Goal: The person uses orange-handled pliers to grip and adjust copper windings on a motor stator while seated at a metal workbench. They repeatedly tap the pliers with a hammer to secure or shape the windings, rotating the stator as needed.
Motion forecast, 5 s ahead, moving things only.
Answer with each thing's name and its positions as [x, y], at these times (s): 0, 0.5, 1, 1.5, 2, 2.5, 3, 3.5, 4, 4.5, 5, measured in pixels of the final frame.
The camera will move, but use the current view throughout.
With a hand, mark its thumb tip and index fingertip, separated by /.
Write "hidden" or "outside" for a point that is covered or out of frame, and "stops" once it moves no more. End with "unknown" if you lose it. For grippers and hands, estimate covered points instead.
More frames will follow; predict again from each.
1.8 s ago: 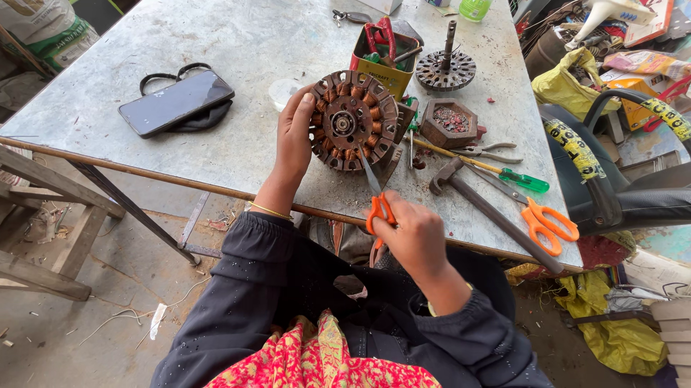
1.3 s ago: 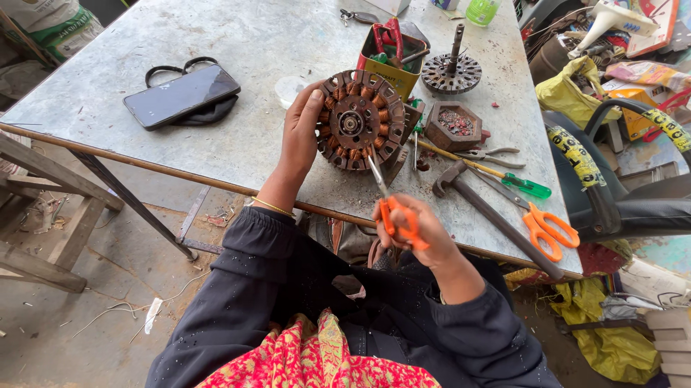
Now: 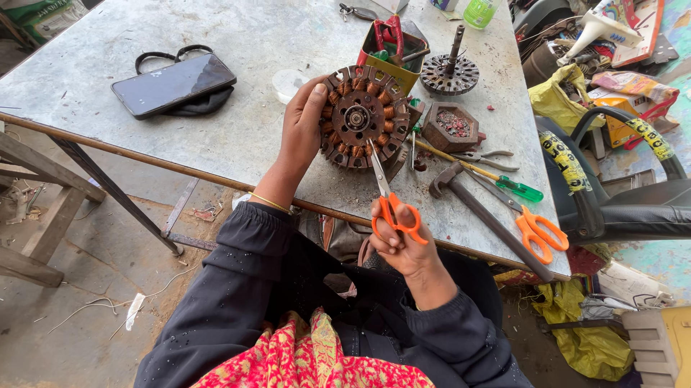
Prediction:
left hand: [319, 88]/[336, 80] [314, 89]/[330, 80] [311, 90]/[324, 83] [312, 92]/[323, 83] [309, 91]/[321, 83] stops
right hand: [407, 205]/[376, 216] [375, 212]/[391, 193] [378, 216]/[378, 202] [383, 213]/[376, 206] [410, 196]/[375, 212] [379, 214]/[393, 193] [367, 218]/[367, 201] [368, 213]/[389, 182] [389, 217]/[374, 207] [392, 205]/[378, 202] [381, 213]/[390, 196]

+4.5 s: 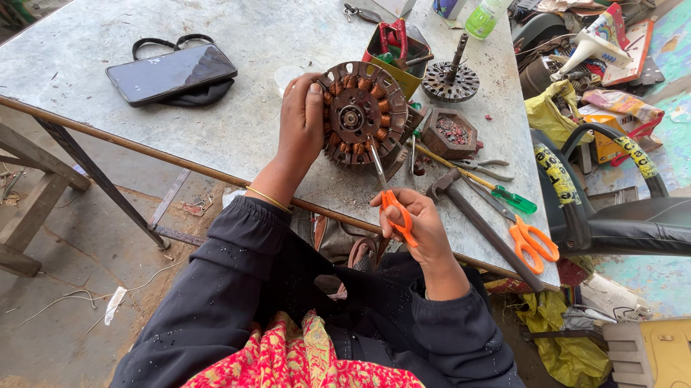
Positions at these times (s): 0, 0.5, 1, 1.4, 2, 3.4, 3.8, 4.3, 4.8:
orange-handled scissors: [388, 195] [385, 194] [385, 194] [386, 196] [389, 193] [382, 193] [381, 190] [382, 198] [393, 221]
motor stator with copper windings: [356, 114] [357, 114] [357, 115] [358, 115] [357, 116] [355, 118] [359, 118] [358, 118] [370, 141]
left hand: [315, 88]/[322, 80] [315, 85]/[323, 77] [315, 86]/[323, 77] [317, 86]/[324, 77] [316, 85]/[325, 76] [315, 88]/[324, 73] [318, 89]/[327, 73] [322, 87]/[332, 76] [332, 104]/[351, 93]
right hand: [392, 207]/[377, 203] [379, 214]/[389, 197] [387, 208]/[374, 206] [383, 211]/[375, 209] [380, 212]/[385, 194] [375, 212]/[374, 199] [374, 210]/[371, 200] [392, 208]/[370, 211] [399, 237]/[379, 235]

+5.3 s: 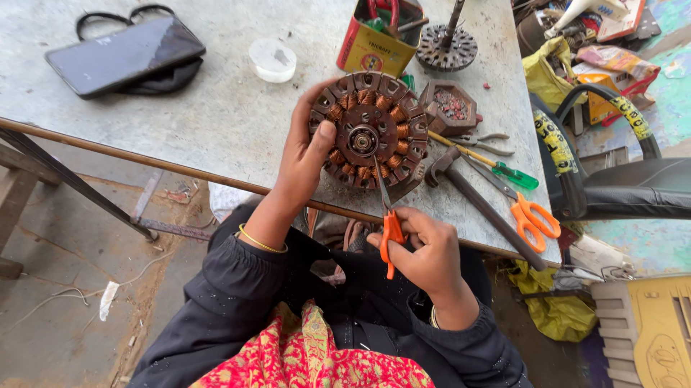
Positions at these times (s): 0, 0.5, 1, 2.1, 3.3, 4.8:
orange-handled scissors: [390, 216] [384, 218] [394, 231] [413, 213] [402, 218] [443, 249]
left hand: [328, 120]/[327, 82] [321, 121]/[330, 88] [333, 134]/[321, 80] [328, 124]/[318, 79] [383, 199]/[318, 103] [360, 202]/[317, 76]
right hand: [376, 239]/[392, 215] [368, 235]/[396, 199] [397, 253]/[379, 234] [418, 235]/[426, 214] [392, 241]/[407, 228] [455, 275]/[422, 260]

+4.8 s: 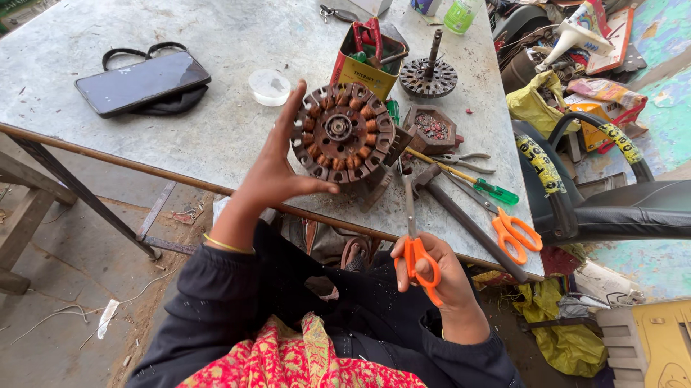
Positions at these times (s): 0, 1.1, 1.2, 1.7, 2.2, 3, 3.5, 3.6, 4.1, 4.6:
orange-handled scissors: [413, 241] [438, 222] [435, 223] [430, 227] [390, 242] [359, 213] [366, 213] [367, 212] [359, 209] [348, 209]
motor stator with copper windings: [341, 131] [350, 119] [357, 119] [368, 119] [367, 120] [368, 128] stops
left hand: [337, 197]/[297, 87] [373, 168]/[329, 61] [369, 174]/[343, 61] [334, 176]/[406, 86] [350, 185]/[369, 74] [347, 191]/[347, 78] [356, 195]/[337, 87] [356, 195]/[335, 88] [356, 191]/[336, 91] [367, 280]/[362, 224]
right hand: [422, 263]/[397, 254] [431, 241]/[421, 226] [426, 241]/[420, 226] [418, 246]/[416, 229] [396, 266]/[374, 252] [356, 229]/[340, 220] [361, 228]/[353, 228] [361, 227]/[356, 226] [348, 224]/[337, 224] [326, 225]/[325, 212]

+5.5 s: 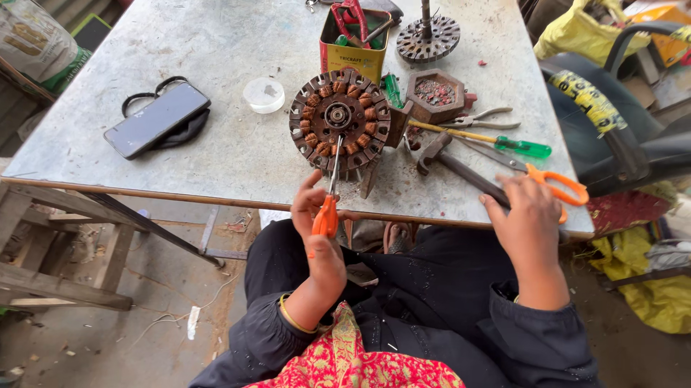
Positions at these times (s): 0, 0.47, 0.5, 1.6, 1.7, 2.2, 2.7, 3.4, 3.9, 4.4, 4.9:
orange-handled scissors: [329, 200] [334, 196] [333, 196] [330, 196] [332, 199] [328, 196] [327, 198] [328, 197] [327, 194] [330, 194] [346, 192]
dark claw hammer: [482, 183] [479, 170] [479, 170] [403, 176] [415, 172] [430, 176] [442, 175] [408, 175] [401, 175] [438, 172] [488, 188]
left hand: [313, 240]/[318, 190] [325, 221]/[343, 188] [328, 220]/[346, 189] [315, 213]/[332, 182] [315, 214]/[332, 181] [302, 210]/[325, 179] [304, 211]/[316, 179] [300, 208]/[317, 177] [304, 211]/[326, 185] [296, 205]/[340, 189] [344, 206]/[358, 185]
right hand: [482, 196]/[498, 176] [487, 191]/[499, 180] [488, 192]/[499, 181] [425, 199]/[411, 159] [440, 199]/[426, 159] [454, 206]/[445, 166] [452, 202]/[460, 166] [430, 195]/[413, 158] [420, 201]/[409, 164] [448, 192]/[449, 159] [487, 194]/[491, 179]

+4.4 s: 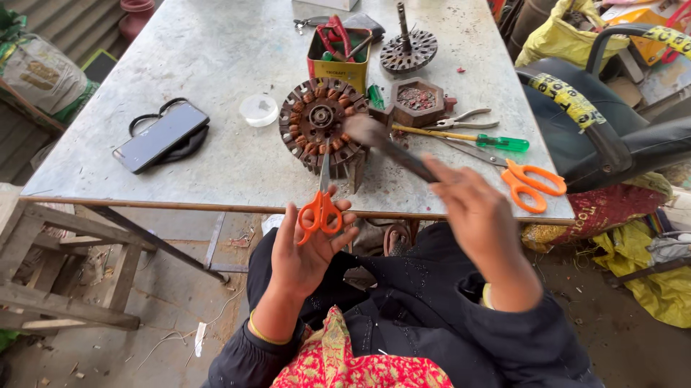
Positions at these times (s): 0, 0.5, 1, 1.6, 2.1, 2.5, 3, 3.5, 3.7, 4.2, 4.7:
orange-handled scissors: [323, 196] [339, 195] [341, 200] [368, 197] [372, 203] [418, 231] [417, 271] [409, 274] [412, 258] [382, 213] [383, 215]
dark claw hammer: [419, 169] [473, 186] stops
left hand: [291, 207]/[332, 192] [336, 207]/[350, 188] [348, 260]/[330, 198] [347, 178]/[297, 111] [352, 182]/[294, 108] [336, 175]/[282, 124] [394, 236]/[407, 231] [388, 233]/[400, 233] [349, 216]/[345, 196] [351, 181]/[296, 108] [346, 180]/[290, 109]
right hand: [431, 189]/[430, 158] [473, 193]/[475, 178] [347, 223]/[354, 199] [361, 218]/[366, 213] [377, 211]/[362, 219] [440, 258]/[403, 250] [426, 310]/[406, 285] [423, 307]/[400, 286] [421, 289]/[401, 274] [384, 226]/[376, 232] [377, 234]/[377, 232]

